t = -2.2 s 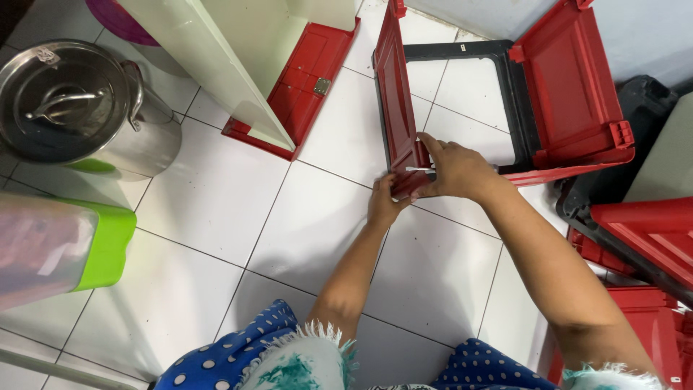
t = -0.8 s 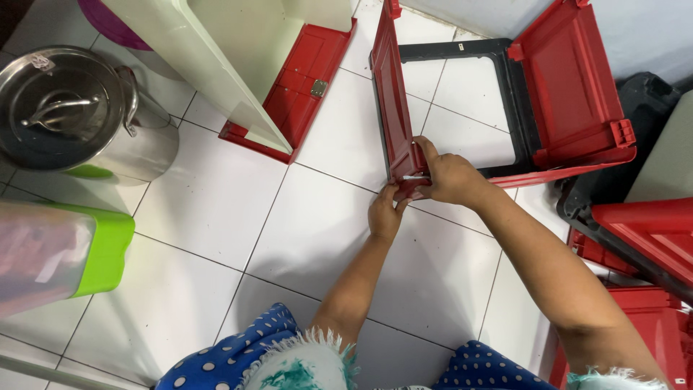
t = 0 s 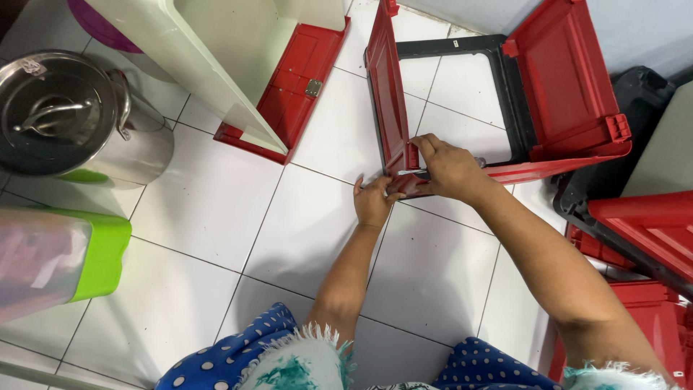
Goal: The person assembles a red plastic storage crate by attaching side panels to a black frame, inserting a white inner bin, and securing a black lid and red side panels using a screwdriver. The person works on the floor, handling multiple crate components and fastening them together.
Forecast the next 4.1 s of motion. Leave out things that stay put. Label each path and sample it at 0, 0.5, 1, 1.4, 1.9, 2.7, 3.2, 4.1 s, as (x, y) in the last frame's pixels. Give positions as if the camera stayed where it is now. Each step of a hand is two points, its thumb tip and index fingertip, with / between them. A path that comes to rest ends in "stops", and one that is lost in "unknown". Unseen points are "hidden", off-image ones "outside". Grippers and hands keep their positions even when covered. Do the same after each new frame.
red crate body with black base: (491, 102) (486, 106) (486, 111) (474, 116) (475, 126) (465, 119) (468, 121) (489, 85)
screwdriver: (427, 171) (482, 150) (568, 178) (567, 164) (500, 234) (540, 186) (516, 211) (575, 179)
left hand: (404, 194)/(390, 182) (435, 195)/(400, 155) (412, 148)/(402, 115) (463, 236)/(454, 204) (374, 176)/(375, 139) (491, 190)/(495, 175) (363, 78)/(353, 46) (394, 85)/(382, 64)
right hand: (419, 192)/(415, 138) (466, 165)/(465, 123) (550, 177)/(577, 149) (557, 165)/(554, 151) (491, 257)/(482, 224) (527, 191)/(534, 163) (503, 210)/(507, 200) (569, 161)/(592, 148)

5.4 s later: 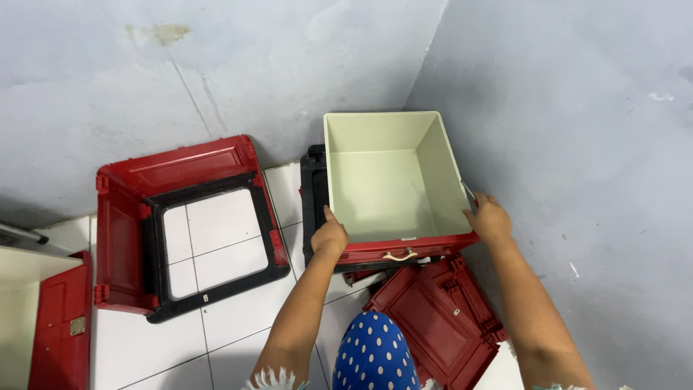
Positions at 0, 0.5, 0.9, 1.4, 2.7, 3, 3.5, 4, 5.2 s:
screwdriver: (473, 200) (473, 209) (478, 216) (502, 218) (264, 209) (266, 216) (266, 234) (269, 239) (284, 285)
cream drawer bin with red front and handle: (392, 184) (398, 181) (404, 181) (400, 162) (139, 203) (161, 208) (158, 211) (163, 214) (171, 254)
left hand: (342, 226)/(322, 207) (344, 229)/(333, 219) (344, 226)/(334, 209) (320, 224)/(309, 202) (99, 266)/(88, 245) (121, 262)/(112, 248) (143, 286)/(104, 245) (139, 298)/(105, 252) (163, 329)/(132, 295)
right hand: (466, 211)/(475, 194) (468, 222)/(474, 219) (475, 224)/(481, 221) (488, 227)/(498, 226) (259, 222)/(271, 218) (262, 223)/(270, 218) (258, 254)/(266, 212) (263, 254)/(270, 218) (268, 295)/(279, 261)

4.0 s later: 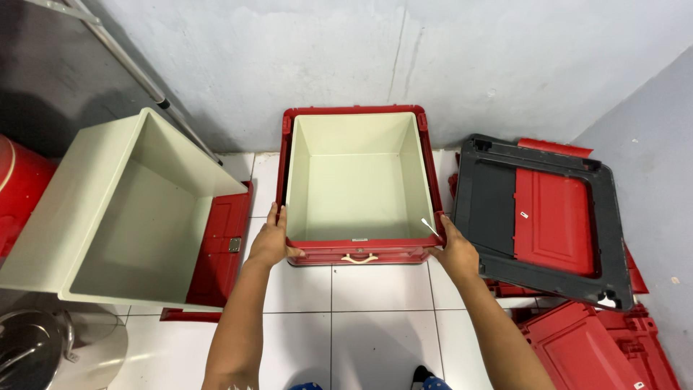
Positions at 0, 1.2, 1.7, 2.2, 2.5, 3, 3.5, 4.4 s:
screwdriver: (439, 237) (451, 293) (464, 290) (492, 293) (489, 297) (493, 291) (551, 319) (475, 290)
cream drawer bin with red front and handle: (360, 184) (359, 221) (366, 216) (355, 219) stops
black square lid frame: (539, 219) (539, 219) (539, 219) (539, 219) (539, 219) (551, 231) (563, 246) (571, 247)
left hand: (305, 260)/(281, 206) (327, 300)/(302, 256) (363, 293)/(345, 263) (358, 292)/(342, 268) (433, 287)/(432, 258) (481, 300)/(485, 277) (481, 304)/(487, 282) (441, 276)/(433, 247)
right hand: (427, 251)/(445, 214) (429, 298)/(451, 265) (443, 294)/(463, 263) (477, 287)/(485, 278) (485, 282)/(482, 280) (495, 275)/(489, 276) (545, 303)/(548, 304) (466, 296)/(474, 275)

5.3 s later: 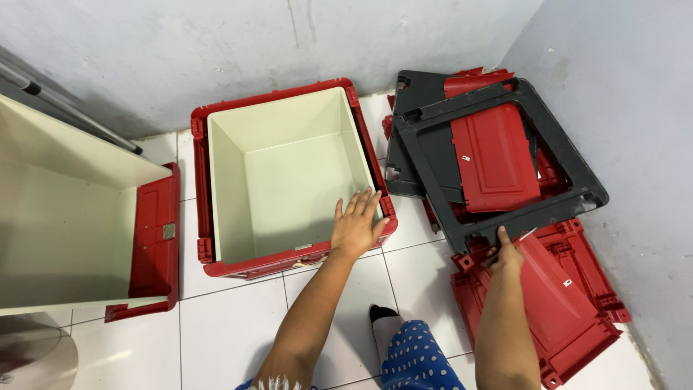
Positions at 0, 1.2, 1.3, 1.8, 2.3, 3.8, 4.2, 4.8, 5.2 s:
screwdriver: (511, 245) (472, 199) (456, 197) (419, 190) (400, 186) (403, 187) (405, 190) (366, 210) (365, 210)
black square lid frame: (498, 163) (392, 96) (365, 107) (300, 152) (271, 179) (283, 168) (280, 173) stops
left hand: (387, 220)/(377, 192) (277, 228)/(239, 210) (276, 239)/(236, 219) (302, 280)/(290, 247) (310, 268)/(289, 243) (314, 256)/(295, 231) (320, 260)/(298, 233) (272, 241)/(259, 218) (183, 232)/(194, 228)
right hand: (500, 225)/(502, 237) (459, 200)/(456, 194) (441, 201)/(438, 194) (406, 199)/(401, 186) (379, 194)/(384, 177) (389, 191)/(389, 179) (384, 194)/(389, 179) (348, 205)/(350, 202) (346, 205)/(346, 205)

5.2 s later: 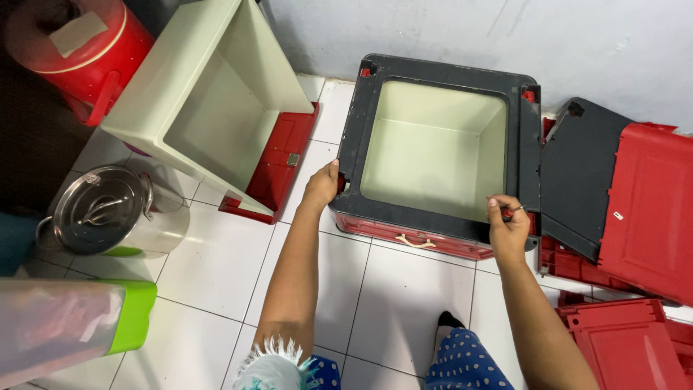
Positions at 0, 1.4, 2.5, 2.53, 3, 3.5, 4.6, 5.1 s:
screwdriver: (508, 212) (536, 216) (546, 217) (546, 217) (532, 171) (537, 136) (547, 120) (428, 32)
black square lid frame: (436, 149) (445, 147) (434, 147) (435, 148) (437, 147) (448, 118) stops
left hand: (334, 161)/(335, 164) (341, 159)/(342, 161) (358, 157)/(347, 138) (360, 157)/(347, 137) (361, 154)/(347, 132) (376, 124)/(361, 104) (390, 115)/(370, 89) (399, 107)/(392, 80)
right hand: (490, 200)/(489, 201) (528, 198)/(518, 223) (529, 205)/(529, 226) (529, 204)/(529, 225) (533, 167)/(538, 155) (536, 140)/(540, 125) (539, 115)/(546, 114) (419, 27)/(420, 31)

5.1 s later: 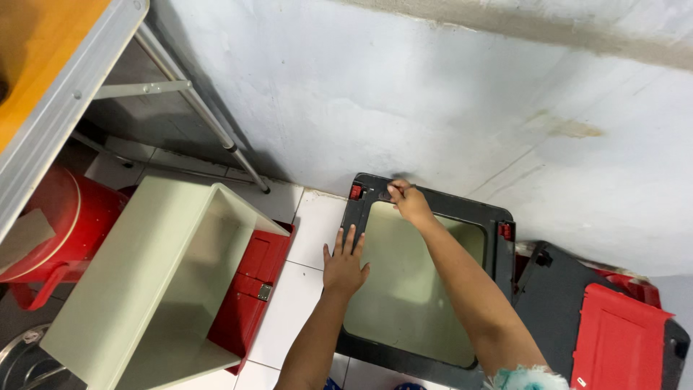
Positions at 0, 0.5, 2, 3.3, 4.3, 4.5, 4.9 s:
screwdriver: (398, 187) (373, 167) (531, 285) (381, 167) (518, 364) (524, 375) outside
black square lid frame: (420, 282) (422, 272) (413, 279) (418, 273) (422, 263) (422, 265) (422, 268)
left hand: (368, 263)/(361, 232) (363, 265)/(361, 231) (361, 265)/(356, 234) (361, 289)/(354, 257) (403, 370)/(422, 326) (395, 367)/(421, 327) (410, 365)/(416, 331)
right hand: (389, 184)/(391, 183) (368, 168)/(374, 168) (519, 284)/(527, 276) (375, 175)/(380, 165) (522, 379)/(523, 361) outside/(534, 376) outside

